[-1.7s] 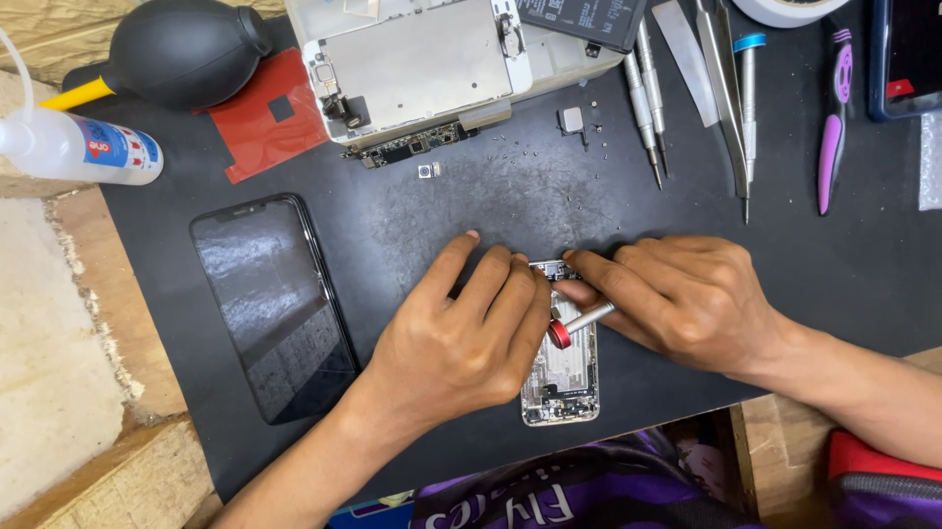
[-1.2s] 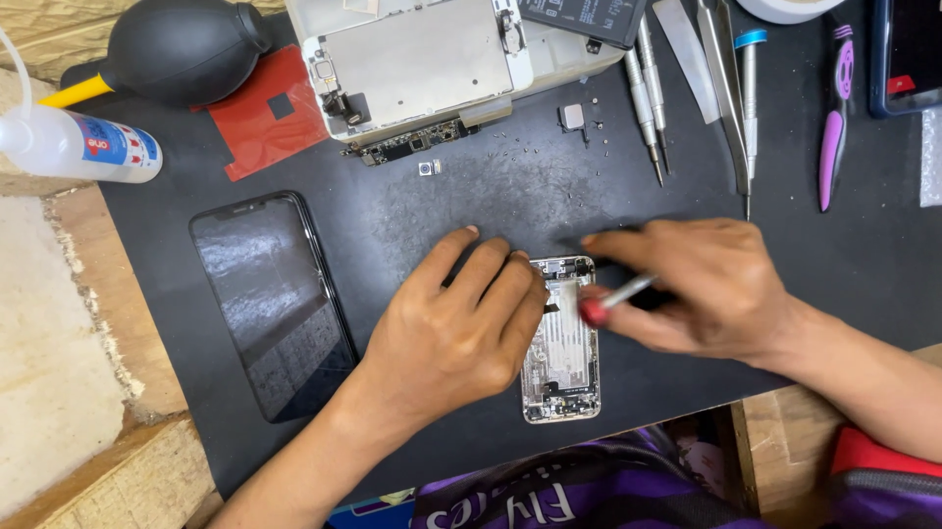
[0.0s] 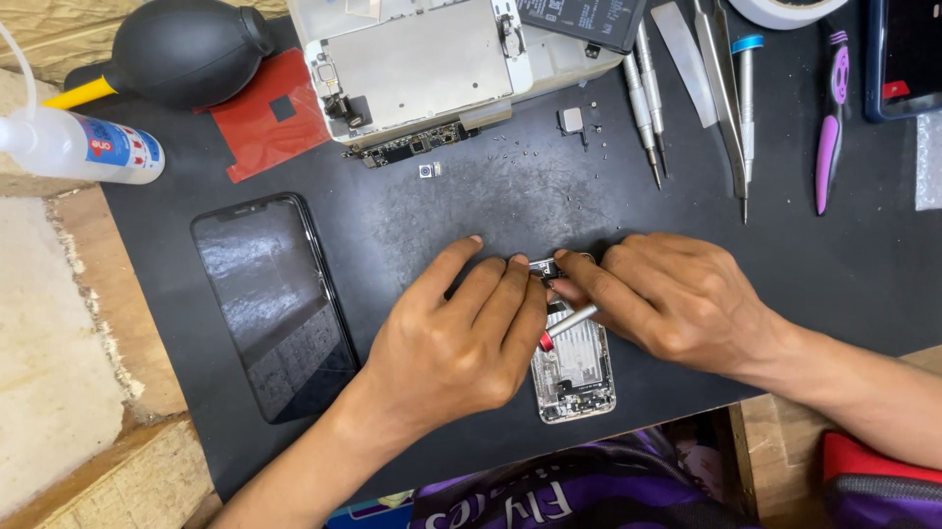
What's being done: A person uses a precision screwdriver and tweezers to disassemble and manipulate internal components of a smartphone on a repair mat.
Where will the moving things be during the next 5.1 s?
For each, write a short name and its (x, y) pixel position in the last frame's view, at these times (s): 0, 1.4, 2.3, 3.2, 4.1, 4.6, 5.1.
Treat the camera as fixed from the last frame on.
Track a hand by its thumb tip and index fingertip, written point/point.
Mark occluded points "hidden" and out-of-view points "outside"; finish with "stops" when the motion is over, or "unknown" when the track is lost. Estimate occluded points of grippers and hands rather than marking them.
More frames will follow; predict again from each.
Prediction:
red-capped precision screwdriver: (584, 314) (596, 310) (615, 301) (605, 304) (666, 243) (663, 262) (733, 74)
left hand: (537, 286)/(531, 282) (531, 275)/(521, 277) (548, 292)/(539, 289) (536, 268)/(532, 283) (545, 263)/(544, 270) (544, 260)/(540, 269) (544, 268)/(535, 281)
right hand: (558, 283)/(565, 254) (561, 275)/(568, 250) (564, 274)/(572, 254) (564, 282)/(571, 253) (617, 273)/(612, 273) (620, 285)/(621, 279) (715, 113)/(758, 65)

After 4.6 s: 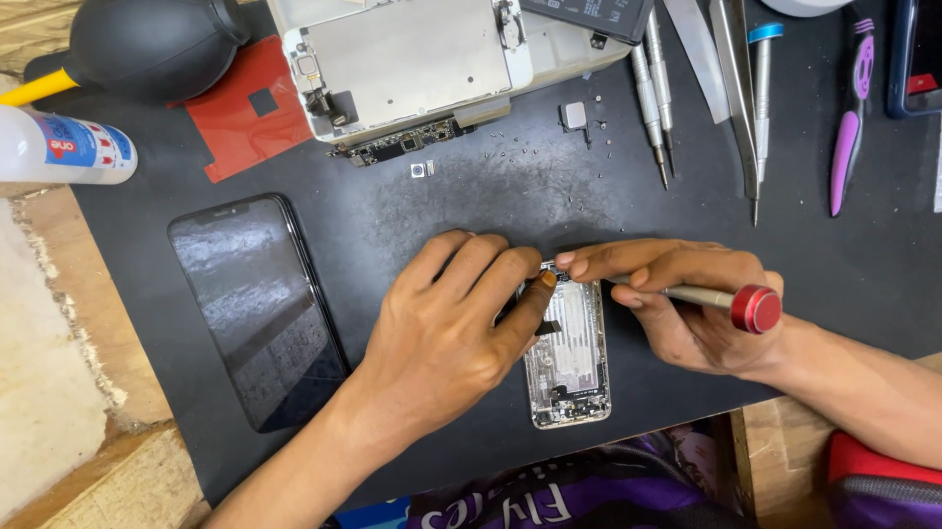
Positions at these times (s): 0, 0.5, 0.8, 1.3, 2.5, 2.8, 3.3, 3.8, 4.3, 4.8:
red-capped precision screwdriver: (677, 291) (742, 84) (702, 118) (677, 122) stops
thin flat metal pry tool: (699, 59) (699, 59) (699, 59) (699, 59) (737, 143) (692, 212) (737, 282) (681, 266) (630, 299) (625, 301)
right hand: (624, 295)/(626, 291) (730, 112)/(779, 60) (706, 111)/(705, 97) (713, 102)/(723, 75) (721, 172)/(734, 174) (706, 258)/(697, 223) (706, 294)/(703, 281) (625, 288)/(635, 263) (579, 294)/(597, 286) (574, 291)/(589, 285)

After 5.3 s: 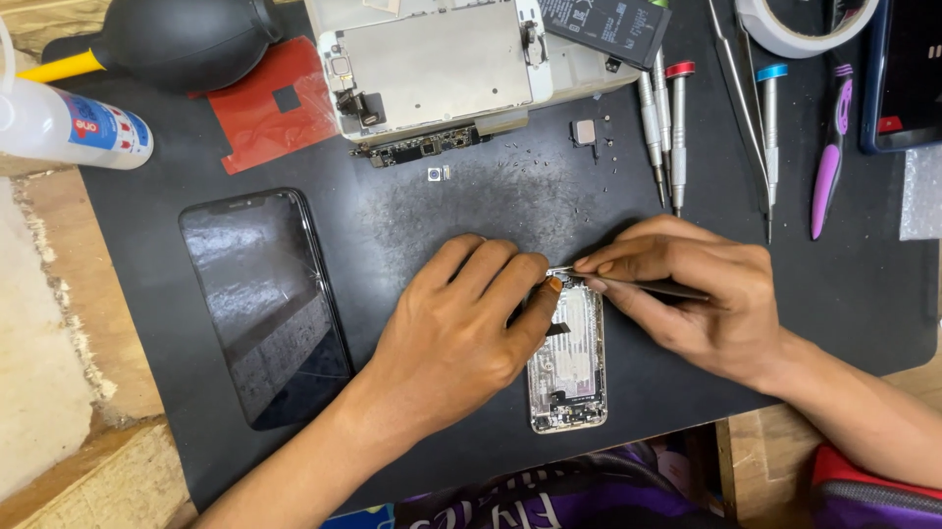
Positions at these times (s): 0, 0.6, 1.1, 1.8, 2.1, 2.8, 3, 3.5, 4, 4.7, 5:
thin flat metal pry tool: (637, 285) (624, 321) (633, 293) (631, 273) (629, 268) (628, 266) (627, 251) (640, 272) (635, 285) (635, 285) (628, 263)
right hand: (593, 291)/(599, 279) (586, 296)/(598, 297) (593, 292)/(593, 283) (587, 282)/(616, 286) (587, 274)/(630, 286) (586, 278)/(600, 275) (583, 271)/(586, 266) (594, 279)/(601, 272) (594, 288)/(601, 278) (589, 286)/(604, 288) (590, 274)/(597, 273)

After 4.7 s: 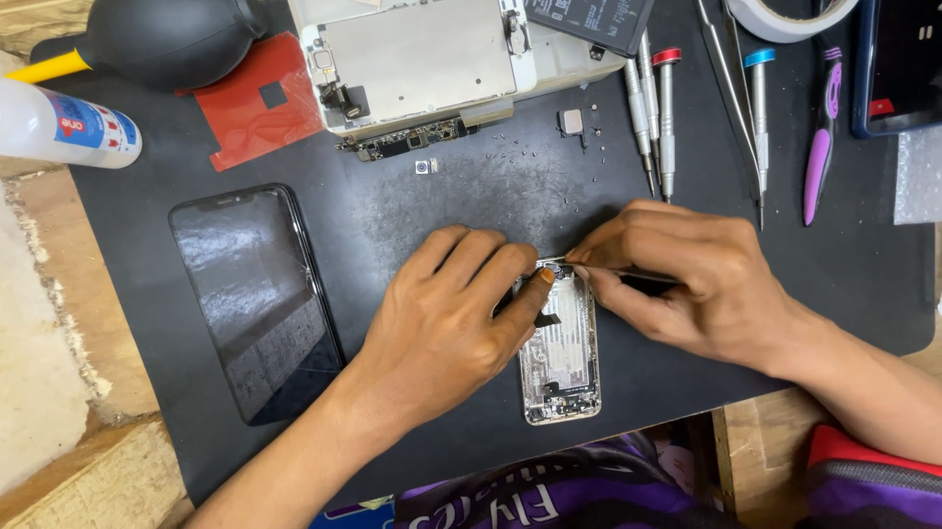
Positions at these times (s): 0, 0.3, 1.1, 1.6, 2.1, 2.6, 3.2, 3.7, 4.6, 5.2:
thin flat metal pry tool: (623, 272) (616, 251) (637, 231) (655, 238) (669, 237) (698, 220) (719, 203) (716, 202) (727, 73) (723, 96)
black charging port flex cable assembly: (559, 272) (560, 273) (561, 270) (563, 271) (566, 271) (577, 293) (555, 239) (534, 218) (556, 228) (554, 226)
left hand: (539, 268)/(539, 276) (540, 271)/(540, 276) (545, 272)/(544, 279) (550, 270)/(548, 279) (554, 275)/(550, 287) (566, 296)/(557, 301) (539, 246)/(539, 238) (507, 229)/(518, 213) (535, 239)/(528, 249) (529, 233)/(527, 238)
right hand: (578, 275)/(593, 277) (580, 263)/(587, 262) (589, 255)/(604, 247) (596, 247)/(619, 238) (602, 238)/(626, 235) (629, 214)/(664, 214) (652, 195)/(687, 195) (649, 194)/(686, 193) (747, 85)/(741, 48) (641, 242)/(641, 220)

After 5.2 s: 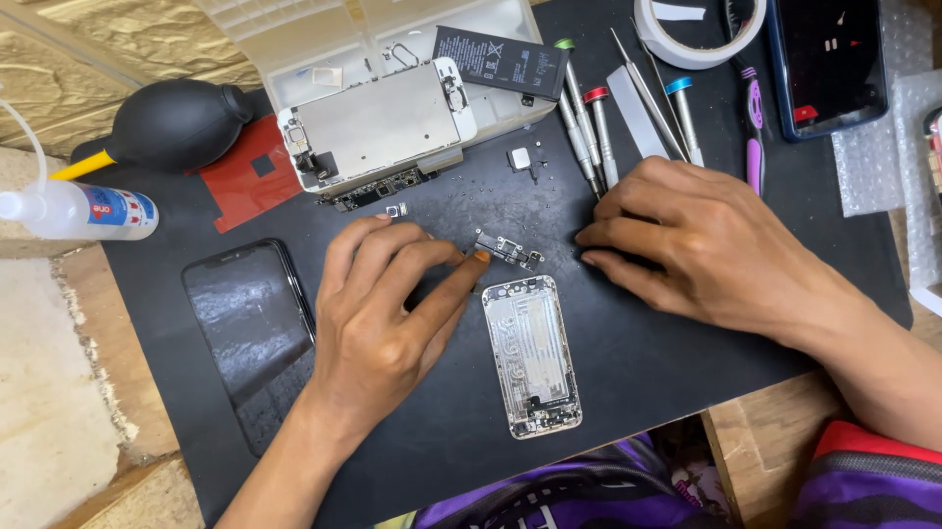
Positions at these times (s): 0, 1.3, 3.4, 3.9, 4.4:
silver phone back housing: (531, 356) (531, 356) (531, 356) (531, 356) (520, 334)
black charging port flex cable assembly: (505, 251) (519, 256) (516, 71) stops
left hand: (476, 259)/(473, 264) (491, 268)/(491, 270) unknown
right hand: (586, 257)/(585, 238) (588, 183)/(606, 163) (615, 73)/(613, 75) (579, 443)/(554, 267) (551, 432)/(533, 260)

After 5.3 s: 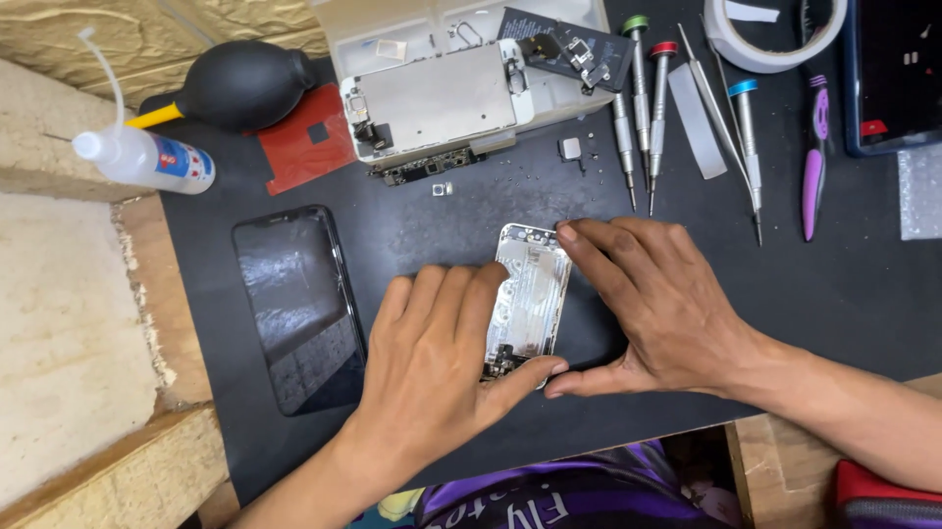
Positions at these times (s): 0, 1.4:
right hand: (546, 397)/(566, 233) (609, 222)/(619, 203)

